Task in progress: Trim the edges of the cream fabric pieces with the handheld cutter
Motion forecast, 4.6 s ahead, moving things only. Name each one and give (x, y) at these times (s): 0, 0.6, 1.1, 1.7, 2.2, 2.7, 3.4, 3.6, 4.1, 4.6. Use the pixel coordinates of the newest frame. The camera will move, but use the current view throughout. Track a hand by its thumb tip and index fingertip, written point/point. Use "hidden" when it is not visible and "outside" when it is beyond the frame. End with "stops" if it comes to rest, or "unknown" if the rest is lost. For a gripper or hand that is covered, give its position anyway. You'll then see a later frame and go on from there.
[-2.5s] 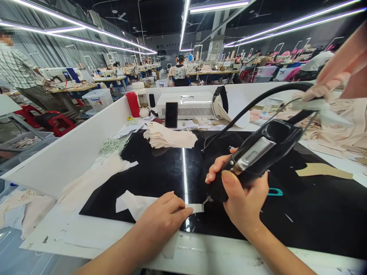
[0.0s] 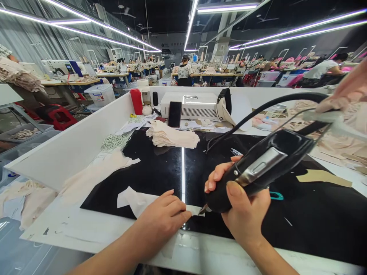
black handheld electric cutter: (261, 168) (259, 168) (270, 177) (276, 181) (245, 164) (236, 158) (243, 172) (245, 173) (238, 166) (233, 163)
cream fabric piece: (142, 202) (143, 202) (146, 200) (153, 203) (152, 207) (152, 206) (156, 203) (156, 203) (158, 203) (158, 205)
left hand: (184, 216)/(192, 218) (177, 215)/(190, 209) (172, 214)/(183, 214) (194, 231)/(191, 212) (198, 237)/(192, 215) (193, 236)/(192, 217) (187, 245)/(187, 222) (188, 247)/(187, 223) (190, 249)/(188, 224) (192, 249)/(190, 224)
right hand: (225, 177)/(235, 163) (221, 177)/(232, 165) (223, 183)/(239, 171) (226, 189)/(242, 174) (209, 174)/(223, 160) (199, 170)/(214, 162) (200, 181)/(219, 180) (203, 182)/(219, 179) (198, 177)/(215, 171) (196, 175)/(213, 166)

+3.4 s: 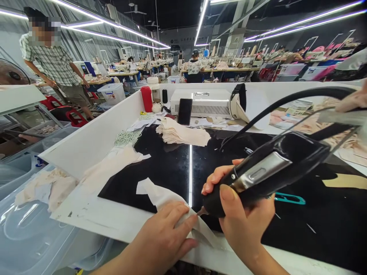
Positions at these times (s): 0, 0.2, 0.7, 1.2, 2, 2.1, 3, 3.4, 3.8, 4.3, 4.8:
black handheld electric cutter: (265, 172) (267, 173) (258, 166) (252, 162) (280, 162) (278, 172) (276, 171) (274, 172) (275, 168) (266, 174) (264, 176)
cream fabric piece: (166, 199) (166, 198) (168, 199) (169, 200) (181, 196) (181, 195) (168, 202) (173, 194) (172, 193) (172, 199) (172, 202)
left hand: (197, 241)/(198, 220) (199, 243)/(198, 220) (201, 245)/(199, 221) (203, 246)/(201, 222) (177, 209)/(182, 205) (177, 209)/(182, 204) (196, 221)/(201, 223) (190, 217)/(199, 213) (188, 218)/(198, 214) (185, 227)/(195, 223) (183, 233)/(195, 229)
right hand: (215, 179)/(236, 179) (219, 180)/(236, 179) (213, 175)/(231, 170) (210, 173)/(229, 165) (230, 173)/(240, 156) (231, 181)/(240, 163) (228, 180)/(238, 164) (228, 182)/(237, 164) (229, 178)/(238, 161) (224, 180)/(232, 163) (220, 182)/(230, 167)

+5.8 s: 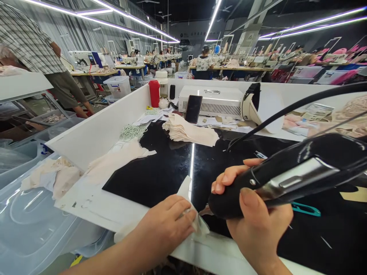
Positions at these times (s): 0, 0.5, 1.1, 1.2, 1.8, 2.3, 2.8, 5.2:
black handheld electric cutter: (290, 176) (286, 168) (271, 162) (273, 165) (279, 171) (277, 171) (271, 163) hidden
cream fabric piece: (185, 197) (185, 198) (188, 214) (190, 215) (185, 228) (186, 231) (188, 227) hidden
left hand: (197, 222)/(198, 217) (194, 221)/(196, 215) (197, 232)/(199, 218) (201, 239)/(200, 218) (185, 201)/(188, 201) (182, 219)/(188, 207) (182, 222)/(190, 207) (186, 195)/(186, 198)
right hand: (237, 180)/(246, 166) (238, 175)/(245, 161) (225, 169)/(236, 157) (226, 169)/(236, 158) (229, 174)/(238, 160) (225, 174)/(237, 161) (225, 166)/(236, 155) unknown

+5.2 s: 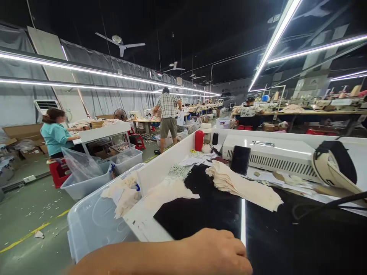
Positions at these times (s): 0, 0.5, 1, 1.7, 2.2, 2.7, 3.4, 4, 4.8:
cream fabric piece: hidden hidden (227, 240) (242, 198) (246, 180) (242, 180) stops
cream fabric piece: hidden hidden hidden hidden hidden (170, 192) (169, 192) (200, 232) (215, 247)
left hand: (238, 268)/(238, 273) outside (220, 219)/(217, 227) (228, 177)/(223, 187) (224, 160)/(219, 158) unknown

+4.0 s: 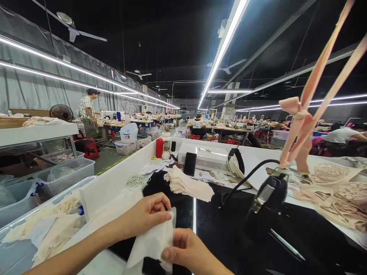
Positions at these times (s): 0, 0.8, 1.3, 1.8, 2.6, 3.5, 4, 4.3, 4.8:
black handheld electric cutter: (268, 200) (268, 200) (268, 200) (270, 206) (238, 193) (224, 188) (229, 189) (229, 189) (231, 190)
cream fabric piece: (155, 243) (169, 252) (191, 263) (196, 269) outside outside outside outside outside
left hand: (173, 216)/(168, 213) (178, 222)/(183, 220) (186, 263)/(189, 262) (193, 273)/(196, 270) (206, 274)/(210, 270) (207, 269)/(210, 267) outside outside (193, 256)/(195, 254)
right hand: (162, 255)/(158, 255) (185, 263)/(187, 258) unknown

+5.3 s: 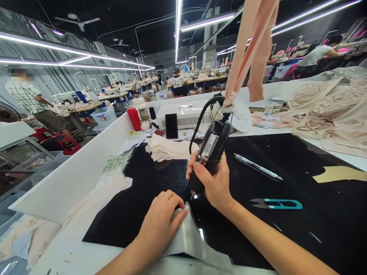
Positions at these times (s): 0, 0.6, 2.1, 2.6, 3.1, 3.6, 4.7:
cream fabric piece: (185, 238) (185, 237) (191, 247) (191, 249) stops
left hand: (182, 210)/(183, 212) (182, 211)/(183, 207) (194, 223)/(195, 231) (192, 226)/(198, 223) (191, 223)/(196, 219) (192, 224)/(195, 219) (188, 222)/(194, 219)

